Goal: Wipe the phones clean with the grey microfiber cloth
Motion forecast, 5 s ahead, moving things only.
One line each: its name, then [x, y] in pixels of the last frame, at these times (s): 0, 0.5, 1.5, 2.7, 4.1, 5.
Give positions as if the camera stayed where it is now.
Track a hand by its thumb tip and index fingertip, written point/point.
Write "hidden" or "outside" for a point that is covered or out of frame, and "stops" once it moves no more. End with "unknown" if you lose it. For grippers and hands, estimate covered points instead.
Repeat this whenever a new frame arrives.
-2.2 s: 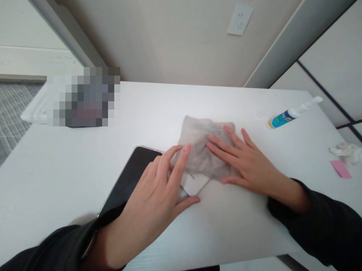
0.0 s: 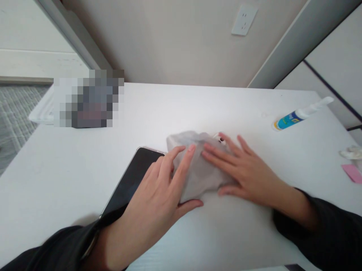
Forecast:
grey microfiber cloth: [199, 166] [200, 172] [199, 170] [199, 172] [206, 162] [207, 151]
white smartphone: [219, 141] [220, 147] [220, 146] [219, 141] [197, 196] [198, 186]
left hand: [205, 202]/[192, 150] [206, 201]/[192, 150] [194, 201]/[193, 149] stops
right hand: [215, 205]/[203, 157] [214, 214]/[202, 161] [211, 214]/[200, 161] [212, 210]/[200, 161] [210, 211]/[199, 163] [209, 203]/[201, 158]

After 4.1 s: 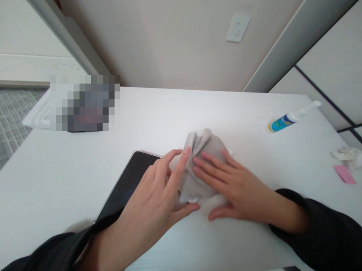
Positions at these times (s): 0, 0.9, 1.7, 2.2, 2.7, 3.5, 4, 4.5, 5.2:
grey microfiber cloth: [203, 164] [203, 153] [202, 161] [198, 177] [209, 147] [198, 171] [198, 178] [207, 160] [204, 168]
white smartphone: [193, 199] [194, 188] [194, 198] [215, 150] [189, 172] [213, 170] [213, 169] [207, 172] [207, 171]
left hand: [192, 204]/[188, 153] [191, 204]/[189, 152] [200, 201]/[187, 153] [202, 202]/[188, 153] [185, 187]/[177, 158] [180, 193]/[191, 192] [183, 200]/[188, 205] [183, 195]/[190, 198] [181, 194]/[184, 208]
right hand: [206, 214]/[195, 166] [205, 206]/[197, 161] [207, 216]/[197, 164] [214, 239]/[197, 173] [211, 194]/[212, 145] [209, 230]/[202, 173] [204, 227]/[198, 172] [210, 205]/[215, 147] [214, 209]/[210, 152]

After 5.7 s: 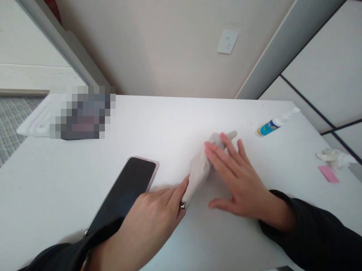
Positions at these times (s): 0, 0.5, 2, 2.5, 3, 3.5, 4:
grey microfiber cloth: [202, 164] [179, 192] [182, 186] [206, 157] [181, 188] [203, 159] [183, 191]
white smartphone: [203, 176] [206, 163] [205, 162] [198, 179] [205, 168] [197, 187] [207, 169]
left hand: [176, 196]/[183, 205] [174, 196]/[180, 206] [186, 211]/[184, 193] [185, 205]/[183, 191] [183, 207]/[180, 201] [184, 206]/[182, 196] [185, 205]/[181, 198]
right hand: [205, 214]/[203, 154] [205, 216]/[193, 168] [198, 178]/[208, 156] [191, 160]/[191, 144] [179, 177]/[178, 161] [182, 171]/[183, 155] [177, 183]/[178, 166]

